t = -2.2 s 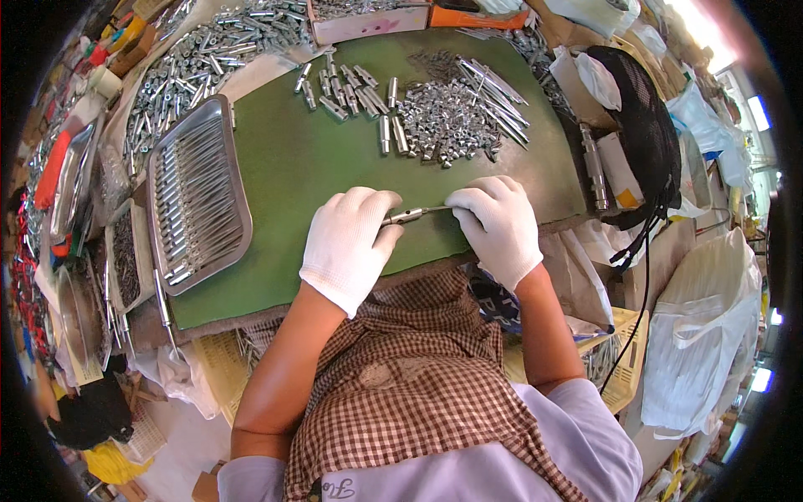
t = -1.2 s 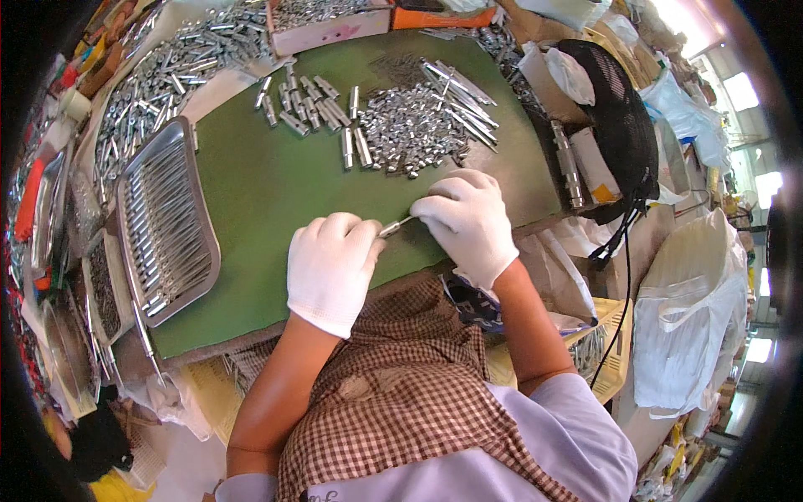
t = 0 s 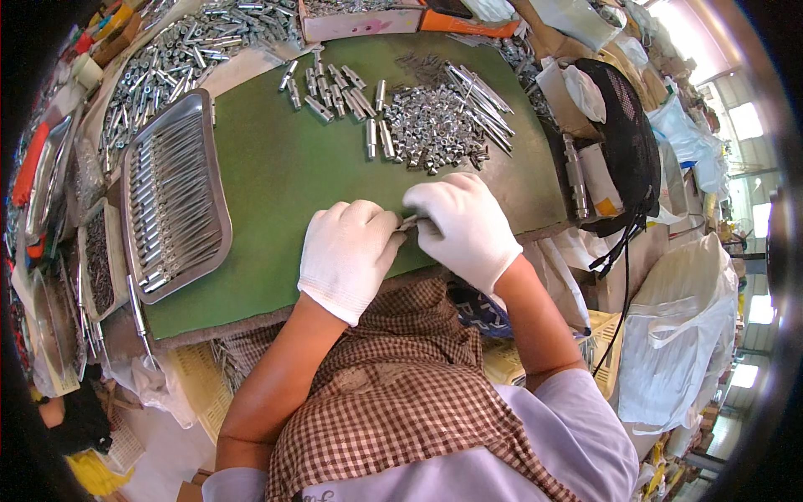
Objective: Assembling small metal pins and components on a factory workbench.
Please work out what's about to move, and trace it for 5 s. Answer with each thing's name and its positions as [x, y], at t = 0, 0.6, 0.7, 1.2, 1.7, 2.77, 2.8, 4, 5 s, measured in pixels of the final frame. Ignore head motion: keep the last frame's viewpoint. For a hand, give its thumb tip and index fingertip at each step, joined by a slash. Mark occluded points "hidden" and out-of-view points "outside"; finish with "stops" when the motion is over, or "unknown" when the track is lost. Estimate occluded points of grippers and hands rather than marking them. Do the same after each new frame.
thick steel hammering bar: [576, 176] [572, 158] [572, 161] [440, 239] [566, 158] [578, 175] stops
thin steel rod: [420, 217] [447, 203] [446, 203] [448, 194] [445, 209] hidden hidden hidden hidden
left hand: [395, 240]/[390, 227] [395, 232]/[392, 223] [395, 232]/[392, 224] [393, 233]/[391, 222] [407, 230]/[403, 224] [139, 249]/[145, 236] [147, 248]/[153, 234] [218, 106]/[210, 98] [383, 238]/[380, 220]
right hand: [423, 222]/[414, 207] [566, 180]/[585, 153] [560, 183]/[580, 154] [447, 270]/[461, 214] [562, 159]/[578, 141] [357, 259]/[324, 254] [372, 251]/[344, 243] [483, 188]/[486, 170] [499, 153]/[498, 142]

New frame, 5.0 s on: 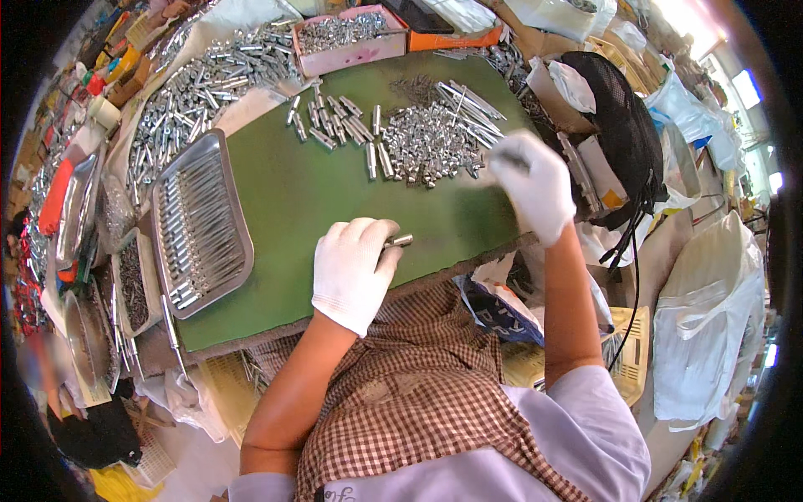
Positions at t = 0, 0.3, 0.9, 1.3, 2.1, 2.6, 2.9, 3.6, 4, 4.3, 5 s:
thick steel hammering bar: [578, 172] [578, 172] [578, 172] [578, 172] [578, 172] [578, 172] [578, 172] [578, 172] [532, 177] [482, 235] [567, 172]
chrome cylindrical barrel: [398, 241] [413, 240] [412, 241] [414, 242] [418, 241] [418, 240] [418, 238] [417, 239] [418, 238] [421, 238] hidden
left hand: [394, 252]/[389, 235] [404, 255]/[398, 238] [406, 255]/[398, 242] [406, 255]/[400, 246] [408, 254]/[403, 246] [409, 252]/[404, 245] [409, 253]/[403, 243] [407, 252]/[402, 241] [408, 249]/[405, 242] [411, 249]/[405, 242] [419, 245]/[412, 241]
right hand: [495, 161]/[493, 151] [476, 230]/[469, 222] [472, 220]/[467, 213] [481, 199]/[480, 190] [495, 176]/[494, 168] [489, 169]/[488, 165] [439, 232]/[430, 223] [483, 211]/[476, 184] [526, 204]/[544, 162] [464, 272]/[481, 220] [518, 177]/[521, 156]

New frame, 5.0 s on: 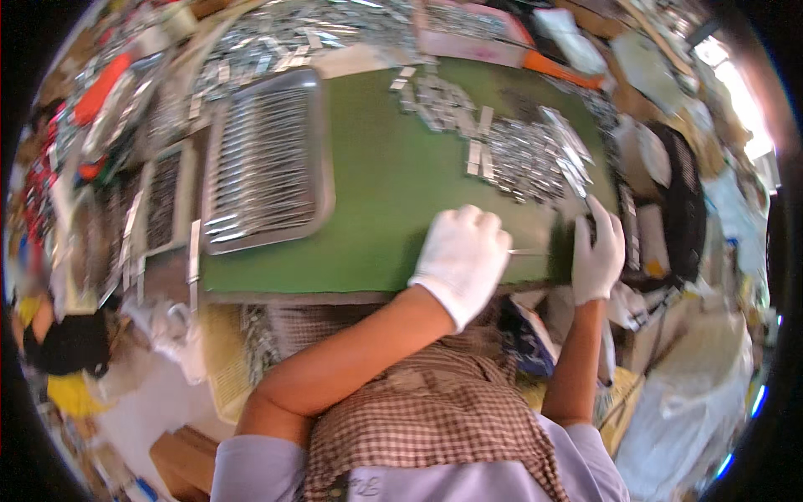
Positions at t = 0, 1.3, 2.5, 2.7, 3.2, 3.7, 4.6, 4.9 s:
handful of small dark pins: hidden hidden hidden hidden [149, 193] [322, 103] hidden hidden
left hand: [489, 251]/[484, 246] [172, 208]/[169, 178] [165, 207]/[163, 185] [160, 196]/[160, 183] [146, 176]/[149, 166] [326, 81]/[339, 72] [549, 199]/[546, 192] [552, 201]/[555, 193]
right hand: [586, 218]/[594, 200] [573, 219]/[574, 209] [533, 196]/[542, 185] [539, 194]/[544, 184] [514, 180]/[517, 178] [564, 200]/[564, 196] [569, 225]/[574, 222] [570, 226]/[576, 223]

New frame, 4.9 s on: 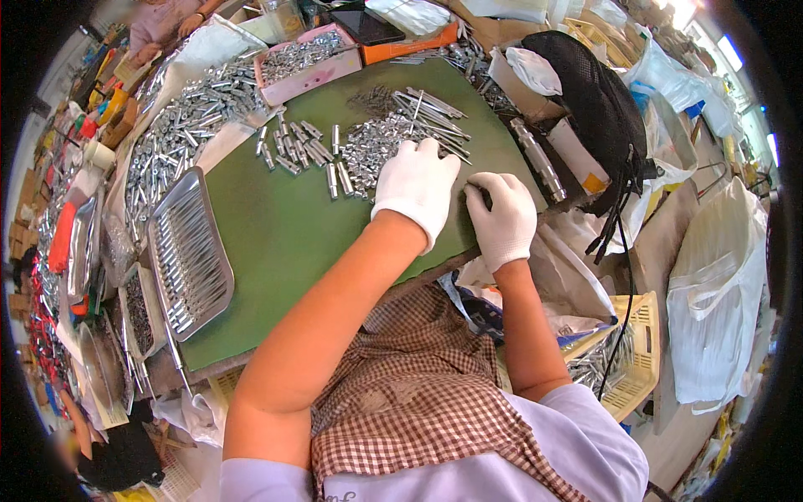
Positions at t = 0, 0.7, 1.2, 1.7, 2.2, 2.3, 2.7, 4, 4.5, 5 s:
chrome cylindrical barrel: [331, 181] [330, 181] [336, 207] [393, 245] [391, 246] [390, 248] [395, 245] stops
left hand: [439, 175]/[441, 165] [339, 188]/[334, 178] [333, 218]/[327, 206] [390, 257]/[390, 247] [392, 256]/[387, 246] [390, 256]/[386, 245] [389, 255]/[387, 243] [399, 262]/[394, 254] stops
right hand: [470, 190]/[474, 184] [389, 178]/[383, 176] [393, 164]/[392, 160] [455, 137]/[455, 133] [465, 161]/[463, 154] [454, 195]/[444, 190] [449, 229]/[441, 223] [459, 204]/[459, 195] [442, 223]/[436, 206] [423, 240]/[417, 229]

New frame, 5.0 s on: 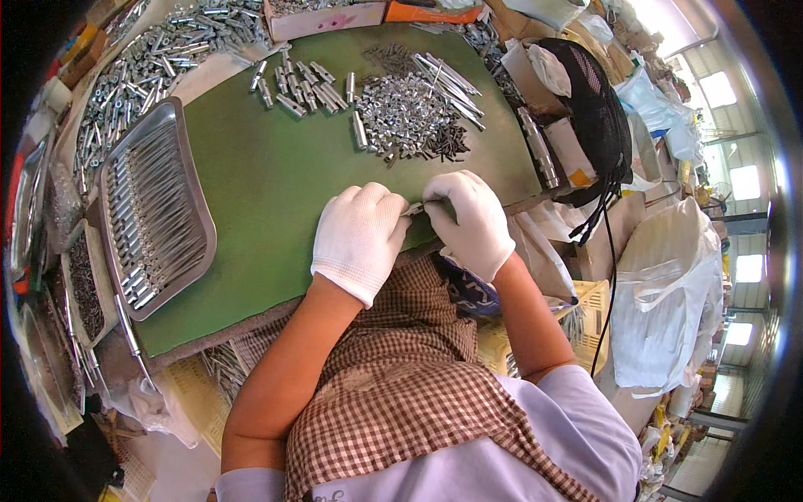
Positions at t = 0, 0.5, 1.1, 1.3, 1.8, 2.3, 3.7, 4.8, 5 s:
thick steel hammering bar: [537, 147] [537, 147] [444, 219] [437, 224] hidden hidden [547, 154] stops
thin steel rod: [428, 202] [446, 197] [450, 189] [448, 190] [441, 204] [168, 225] hidden hidden hidden
chrome cylindrical barrel: hidden hidden hidden hidden hidden hidden hidden [367, 162] [385, 216]
thin steel rod: hidden hidden hidden hidden hidden hidden [392, 203] [407, 197] [414, 198]
bunch of chrome barrels: [299, 87] [299, 87] [299, 87] [299, 87] [299, 87] [299, 87] [305, 107] [305, 129] [305, 129]
left hand: [399, 222]/[398, 211] [400, 221]/[399, 211] [398, 224]/[394, 215] [398, 224]/[396, 214] [413, 219]/[408, 213] [144, 253]/[141, 240] [299, 83]/[284, 84] [342, 172]/[345, 157] [370, 231]/[371, 211]
right hand: [432, 205]/[430, 193] [515, 159]/[518, 139] [447, 255]/[460, 203] [440, 251]/[456, 200] [497, 123]/[503, 114] [477, 96]/[480, 92] [420, 214]/[412, 198] [431, 203]/[428, 196] [440, 200]/[435, 192]

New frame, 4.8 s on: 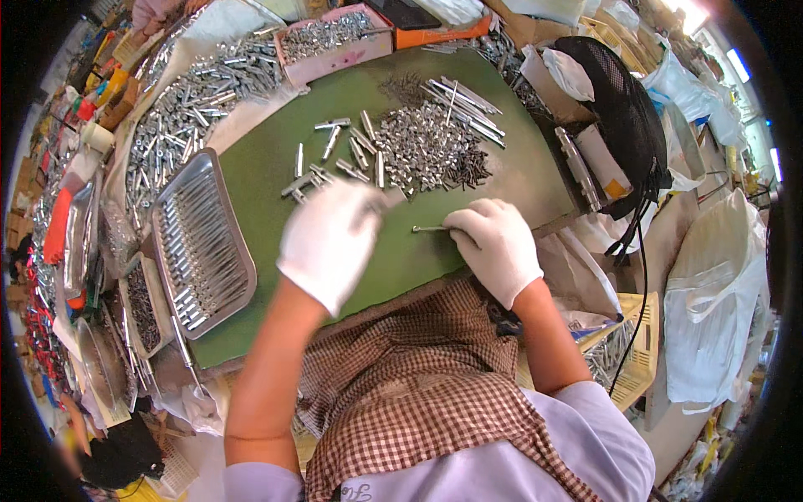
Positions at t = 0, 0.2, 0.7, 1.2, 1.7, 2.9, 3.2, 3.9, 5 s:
thick steel hammering bar: [577, 168] [577, 168] [577, 168] [577, 168] [577, 168] [577, 168] [577, 168] [478, 247] hidden
chrome cylindrical barrel: [389, 200] [412, 248] [420, 246] [422, 248] [423, 248] [414, 250] [422, 247] [423, 249] hidden
thin steel rod: [433, 228] [441, 229] [449, 233] [450, 233] [459, 228] hidden hidden [450, 232] [227, 225]
left hand: [366, 211]/[369, 196] [399, 263]/[398, 245] [409, 262]/[404, 252] [410, 263]/[407, 253] [411, 263]/[406, 255] [410, 265]/[407, 255] [408, 262]/[406, 253] [412, 261]/[408, 253] [211, 262]/[206, 253]
right hand: [458, 233]/[453, 226] [467, 229]/[460, 222] [474, 231]/[468, 222] [473, 229]/[466, 222] [491, 179]/[494, 167] [434, 255]/[430, 249] [458, 233]/[443, 218] [470, 283]/[477, 227] [511, 132]/[519, 124]

